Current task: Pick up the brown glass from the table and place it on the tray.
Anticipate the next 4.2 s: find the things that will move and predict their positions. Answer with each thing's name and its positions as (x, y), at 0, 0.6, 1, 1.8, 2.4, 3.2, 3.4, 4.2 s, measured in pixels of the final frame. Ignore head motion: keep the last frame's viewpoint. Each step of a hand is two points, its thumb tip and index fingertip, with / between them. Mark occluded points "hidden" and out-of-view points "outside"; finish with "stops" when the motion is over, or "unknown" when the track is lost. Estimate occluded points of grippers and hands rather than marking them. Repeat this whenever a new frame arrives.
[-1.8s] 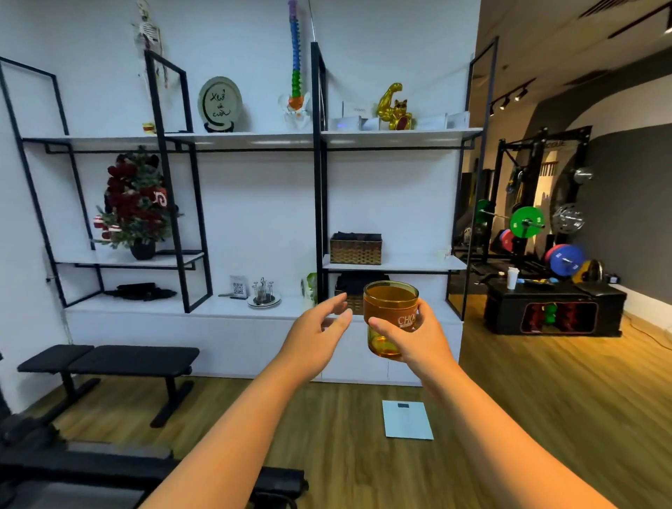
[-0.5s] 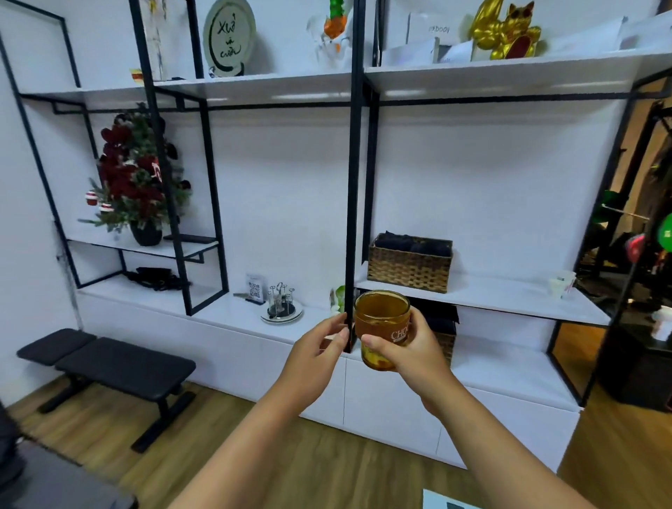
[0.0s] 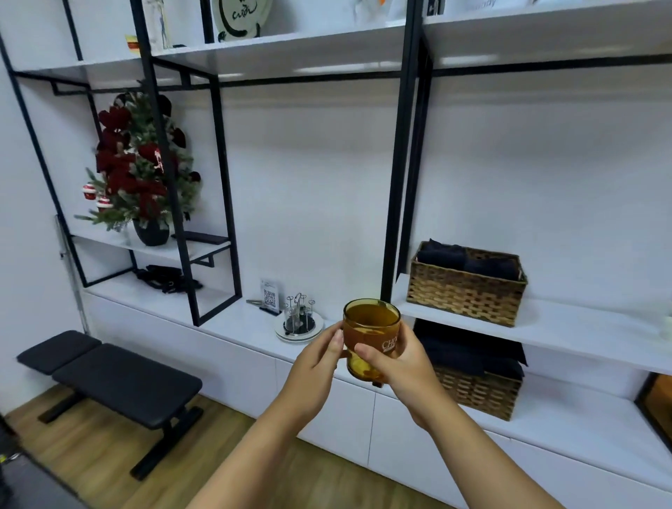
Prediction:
brown glass with lettering: (371, 339) (329, 269) (317, 258) (298, 243) (308, 256) (316, 290) (314, 294) (304, 307)
small colorless glass: hidden hidden hidden hidden (282, 266) (289, 300) (292, 306) (292, 314)
left hand: (339, 325)/(352, 314) (347, 268)/(326, 257) (332, 254)/(314, 246) (302, 243)/(294, 232) (294, 254)/(287, 244) (292, 300)/(288, 292) (296, 305)/(292, 297) (294, 314)/(292, 304)
right hand: (355, 345)/(373, 314) (328, 289)/(330, 261) (320, 267)/(318, 257) (308, 246)/(296, 248) (316, 253)/(307, 255) (321, 286)/(328, 286) (316, 290)/(324, 284) (302, 310)/(307, 298)

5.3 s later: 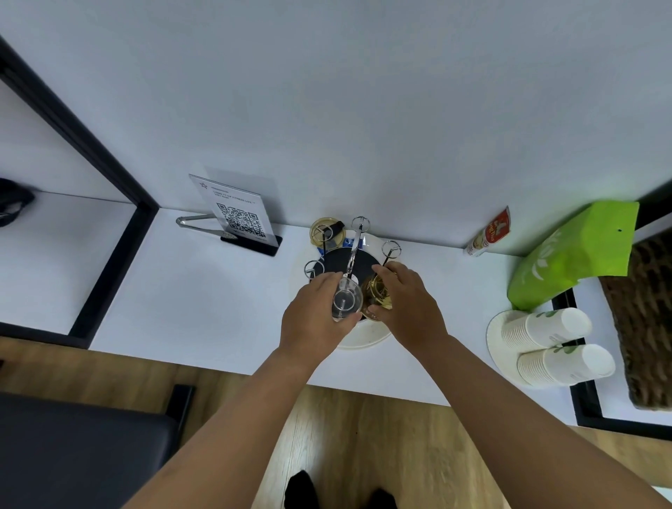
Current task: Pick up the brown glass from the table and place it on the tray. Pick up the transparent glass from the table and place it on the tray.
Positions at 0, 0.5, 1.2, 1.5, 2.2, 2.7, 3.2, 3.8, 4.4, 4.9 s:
brown glass with lettering: (379, 291) (378, 290) (392, 273) (394, 269) (394, 267) (393, 258) stops
wire cup rack with round black tray: (351, 271) (351, 271) (345, 274) (344, 274) (344, 273) (345, 276) (343, 283) stops
small colorless glass: (346, 300) (346, 298) (365, 307) (362, 307) (360, 298) (370, 297) stops
left hand: (361, 312)/(338, 271) (360, 309)/(335, 268) (378, 317)/(359, 274) (359, 318)/(349, 279) (329, 294)/(321, 269) (340, 301)/(332, 279) (344, 306)/(331, 279) (368, 254)/(353, 205) unknown
right hand: (370, 311)/(378, 270) (370, 309)/(376, 265) (381, 321)/(381, 271) (362, 337)/(370, 278) (352, 319)/(365, 270) (365, 319)/(377, 268) (364, 319)/(377, 264) (415, 263)/(431, 195) unknown

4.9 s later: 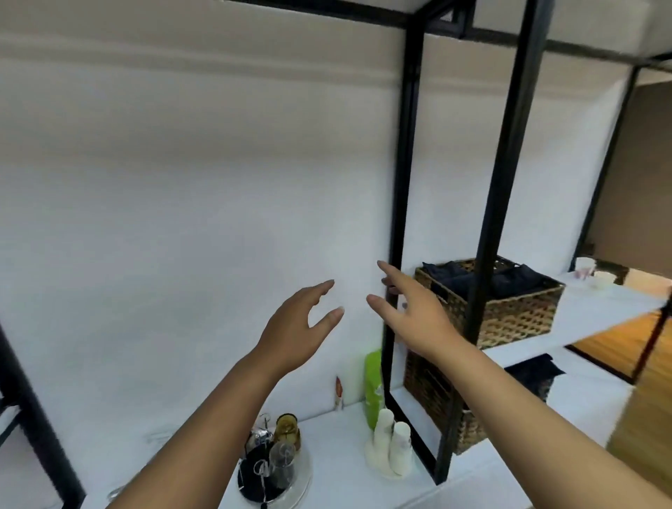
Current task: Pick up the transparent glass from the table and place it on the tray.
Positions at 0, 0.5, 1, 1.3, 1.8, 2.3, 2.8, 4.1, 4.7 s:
left hand: (346, 308)/(339, 278) (628, 301)/(607, 258) outside outside outside outside unknown
right hand: (377, 295)/(386, 259) outside outside outside outside unknown

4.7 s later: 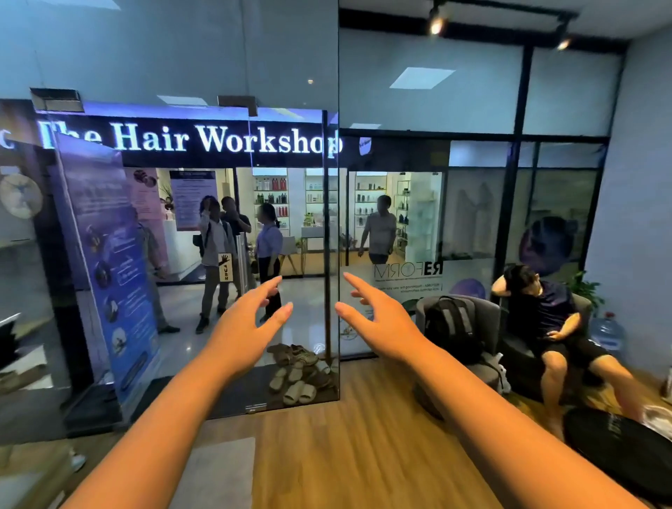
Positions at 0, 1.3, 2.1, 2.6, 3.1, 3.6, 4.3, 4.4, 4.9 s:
left hand: (289, 303)/(279, 271) (432, 250)/(433, 241) (506, 254)/(513, 246) (552, 251)/(559, 244) (578, 260)/(591, 255) (593, 298)/(608, 292) (603, 382)/(620, 375) (603, 392)/(620, 384) (613, 415)/(625, 401)
right hand: (338, 302)/(345, 270) (453, 251)/(464, 245) (526, 258)/(543, 252) (575, 254)/(593, 248) (591, 264)/(616, 261) (599, 303)/(628, 303) (603, 380)/(637, 387) (603, 391)/(638, 399) (608, 415)/(643, 427)

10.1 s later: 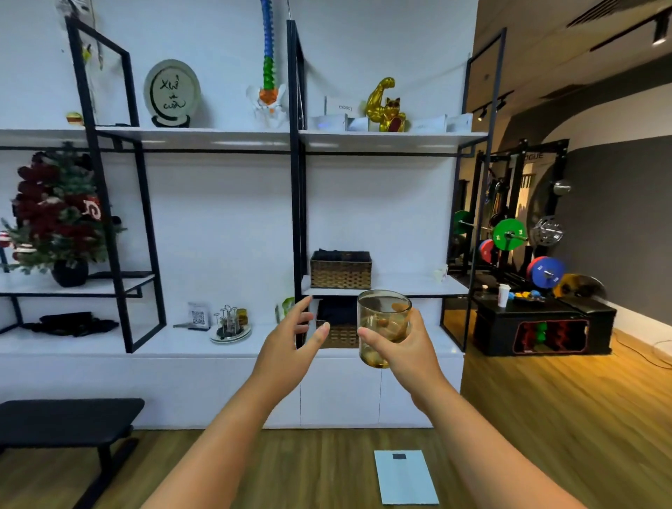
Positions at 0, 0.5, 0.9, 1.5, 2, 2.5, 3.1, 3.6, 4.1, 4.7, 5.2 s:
transparent yellow-tinted glass: (383, 327) (357, 273) (343, 257) (287, 258) (249, 246) (226, 245) (211, 262) (214, 287) (217, 305) (218, 312) (220, 317)
left hand: (324, 320)/(311, 292) (326, 273)/(322, 262) (334, 253)/(328, 247) (295, 255)/(282, 250) (255, 239)/(241, 237) (230, 238)/(216, 239) (213, 265)/(206, 256) (215, 293)/(209, 282) (221, 309)/(216, 304) (224, 313)/(217, 311) (225, 319)/(219, 314)
right hand: (358, 329)/(383, 306) (342, 276)/(358, 262) (335, 259)/(342, 248) (283, 266)/(284, 255) (253, 249)/(250, 250) (234, 248)/(227, 252) (214, 259)/(218, 257) (212, 289)/(218, 280) (213, 308)/(217, 296) (235, 307)/(237, 303) (231, 323)/(235, 315)

